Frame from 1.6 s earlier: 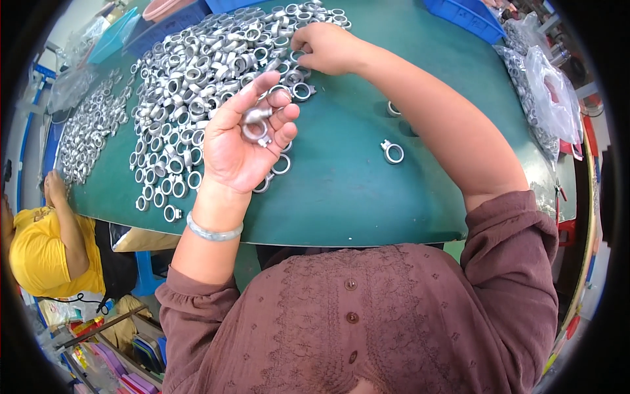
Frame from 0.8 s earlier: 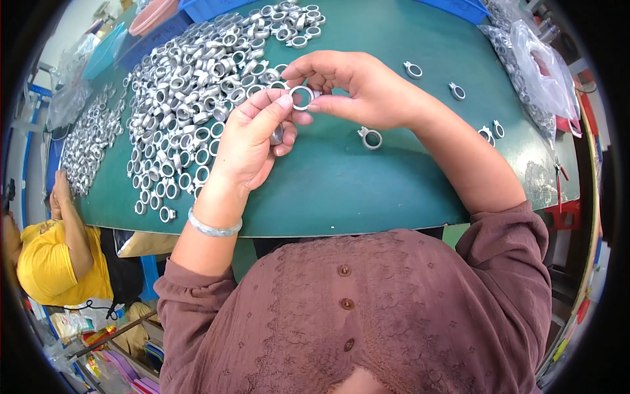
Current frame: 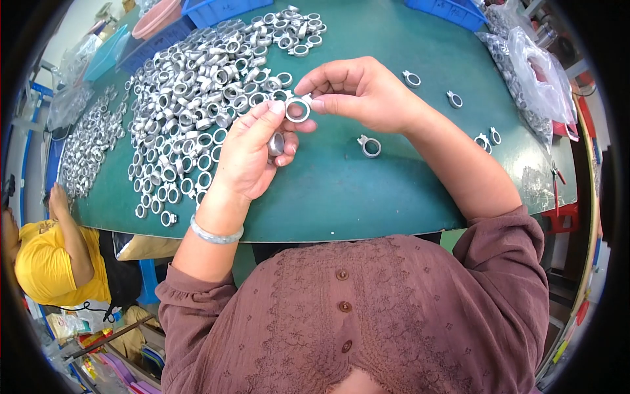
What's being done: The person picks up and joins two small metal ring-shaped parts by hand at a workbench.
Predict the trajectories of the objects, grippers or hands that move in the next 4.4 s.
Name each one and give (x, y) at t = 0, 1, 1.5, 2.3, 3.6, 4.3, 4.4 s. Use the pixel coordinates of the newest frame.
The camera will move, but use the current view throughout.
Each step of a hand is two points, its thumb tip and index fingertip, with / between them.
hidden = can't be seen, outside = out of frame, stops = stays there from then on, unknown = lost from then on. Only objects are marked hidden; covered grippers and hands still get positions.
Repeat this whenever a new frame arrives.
bunch of silver metal rings: (277, 144) (275, 142) (266, 146) (256, 139) (269, 149) (278, 159) (277, 159)
silver metal ring: (297, 109) (281, 110) (275, 109) (270, 107) hidden hidden hidden
silver metal ring: hidden hidden hidden (286, 83) (284, 115) (300, 108) (300, 107)
left hand: (277, 102)/(297, 111) (275, 108)/(289, 108) (253, 101)/(282, 105) (233, 97)/(274, 93) (271, 112)/(285, 94) (282, 112)/(304, 112) (282, 112)/(304, 111)
right hand: (317, 104)/(300, 92) (298, 97)/(278, 82) (297, 90)/(279, 79) (291, 78)/(280, 72) (306, 103)/(300, 101) (313, 94)/(308, 94) (313, 93)/(308, 94)

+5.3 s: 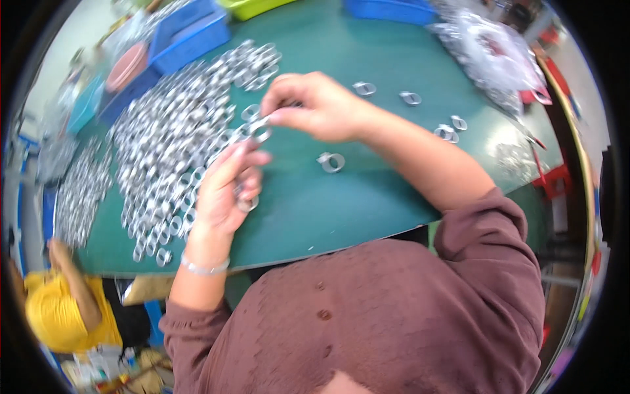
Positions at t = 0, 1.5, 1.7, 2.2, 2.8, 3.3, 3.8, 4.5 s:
bunch of silver metal rings: (245, 197) (260, 158) (256, 156) (259, 161) (257, 161) (211, 157) (237, 156) (244, 157)
silver metal ring: (259, 130) (275, 106) (273, 111) (273, 115) (266, 122) (215, 138) hidden hidden
left hand: (239, 149)/(254, 143) (256, 117)/(275, 117) (248, 118)/(270, 121) (251, 119)/(276, 121) (246, 122)/(270, 122) (197, 129)/(211, 116) (229, 128)/(243, 127) (229, 126)/(248, 129)
right hand: (272, 120)/(269, 116) (281, 117)/(259, 77) (280, 119)/(256, 95) (278, 102)/(257, 103) (275, 105)/(250, 110) (267, 115)/(241, 105) (259, 122)/(240, 111) (262, 120)/(245, 114)

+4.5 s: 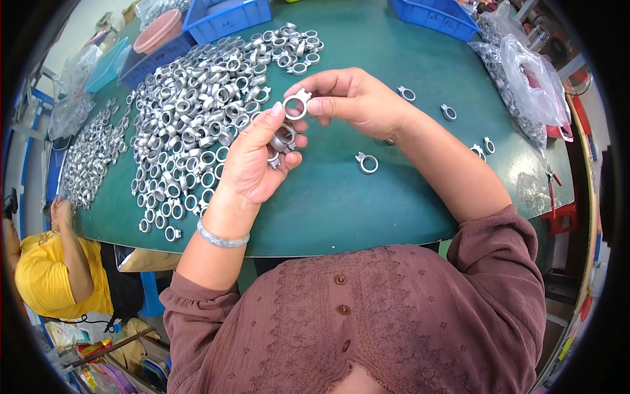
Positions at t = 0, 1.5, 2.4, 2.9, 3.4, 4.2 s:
bunch of silver metal rings: (282, 141) (254, 125) (299, 144) (278, 132) (248, 153) (128, 250)
silver metal ring: (294, 106) (306, 106) (307, 116) (301, 120) (272, 136) hidden
left hand: (271, 106)/(291, 112) (246, 104)/(254, 99) (295, 117)/(307, 120) (309, 132)/(300, 109) (280, 153)/(266, 127) (115, 239)/(118, 240)
right hand: (309, 107)/(290, 97) (313, 120)/(301, 100) (321, 118)/(297, 88) (327, 117)/(300, 75) (306, 125)/(282, 99) (291, 167)/(281, 158)

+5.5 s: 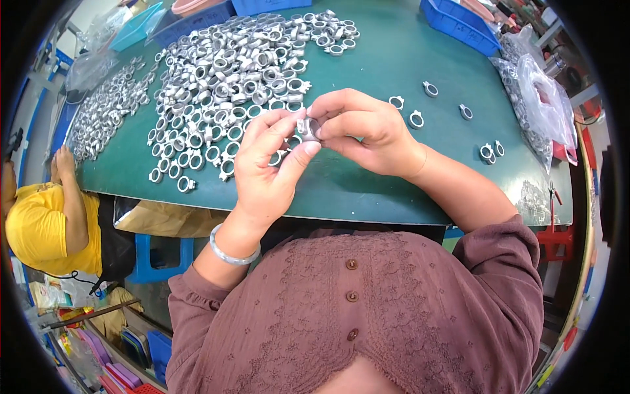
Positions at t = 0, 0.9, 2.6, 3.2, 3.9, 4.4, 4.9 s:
silver metal ring: (308, 129) (304, 136) (269, 166) (270, 171) (239, 167) (254, 187) (275, 184)
silver metal ring: hidden hidden (289, 143) (286, 144) (250, 172) hidden hidden
left hand: (314, 149)/(303, 114) (312, 152)/(298, 116) (297, 155)/(294, 142) (297, 160)/(279, 146) (243, 165)/(248, 145) (246, 149)/(257, 146) (273, 154)/(283, 140)
right hand: (327, 140)/(325, 134) (324, 132)/(314, 124) (310, 149)/(297, 133) (305, 145)/(298, 136) (289, 164)/(289, 139) (295, 149)/(293, 140) (298, 148)/(296, 132)

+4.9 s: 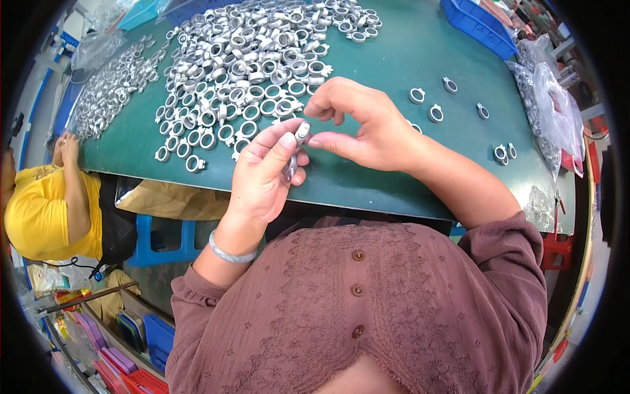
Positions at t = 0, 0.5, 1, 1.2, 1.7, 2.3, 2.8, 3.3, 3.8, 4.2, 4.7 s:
silver metal ring: (290, 167) (284, 161) (264, 175) (262, 177) (269, 170) (282, 166) (281, 168) (253, 170) (261, 173) (273, 148) (280, 150)
silver metal ring: (301, 133) (300, 126) (268, 153) (262, 159) hidden hidden hidden hidden hidden hidden hidden
silver metal ring: hidden hidden (287, 107) (285, 107) (286, 119) (302, 127) (299, 126) (254, 139) hidden hidden hidden
silver metal ring: hidden hidden (287, 120) (287, 120) (287, 120) (287, 120) (287, 120) (287, 120) (286, 118) (292, 123) (298, 129)
left hand: (291, 136)/(301, 123) (265, 125)/(293, 123) (251, 138)/(270, 138) (247, 137)/(267, 134) (261, 120)/(282, 125) (281, 127)/(298, 111) (287, 136)/(294, 104) (236, 140)/(258, 113) (258, 132)/(266, 117) (305, 138)/(294, 111) (308, 140)/(297, 115)
right hand: (319, 131)/(318, 114) (318, 128)/(314, 121) (309, 110)/(295, 100) (302, 108)/(291, 100) (309, 123)/(286, 98) (322, 129)/(306, 76) (327, 128)/(305, 86) (315, 117)/(301, 103) (307, 124)/(303, 116) (316, 131)/(307, 118) (319, 134)/(312, 121)

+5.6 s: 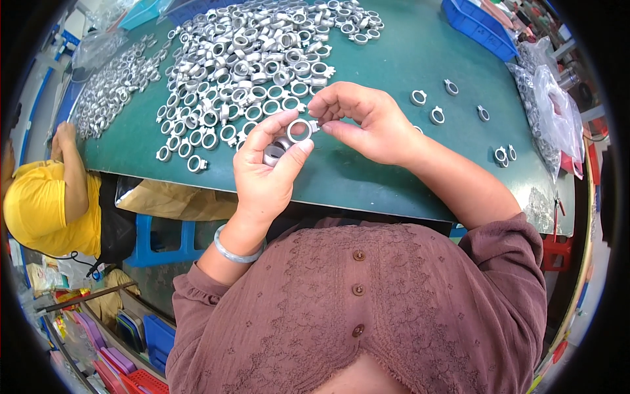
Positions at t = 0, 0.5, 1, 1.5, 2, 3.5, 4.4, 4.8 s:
silver metal ring: (275, 153) (149, 190) (127, 184) hidden hidden hidden hidden hidden
silver metal ring: (299, 131) (144, 164) hidden hidden hidden hidden hidden hidden
silver metal ring: (290, 103) (290, 103) (301, 109) (301, 109) (317, 111) (293, 123) (282, 134) (289, 139)
silver metal ring: (299, 90) (299, 90) (299, 90) (299, 90) hidden (318, 91) (311, 107) (312, 115)
left hand: (309, 146)/(293, 114) (126, 170)/(136, 146) (114, 183)/(122, 175) (95, 185)/(81, 191) (314, 127)/(308, 99) (298, 132)/(292, 106) (317, 122)/(304, 94) (325, 126)/(309, 107)
right hand: (328, 126)/(316, 110) (318, 111)/(302, 102) (323, 112)/(315, 108) (314, 113)/(309, 112) (334, 102)/(319, 105) (334, 91)/(322, 78) (328, 120)/(318, 110) (330, 112)/(320, 114)

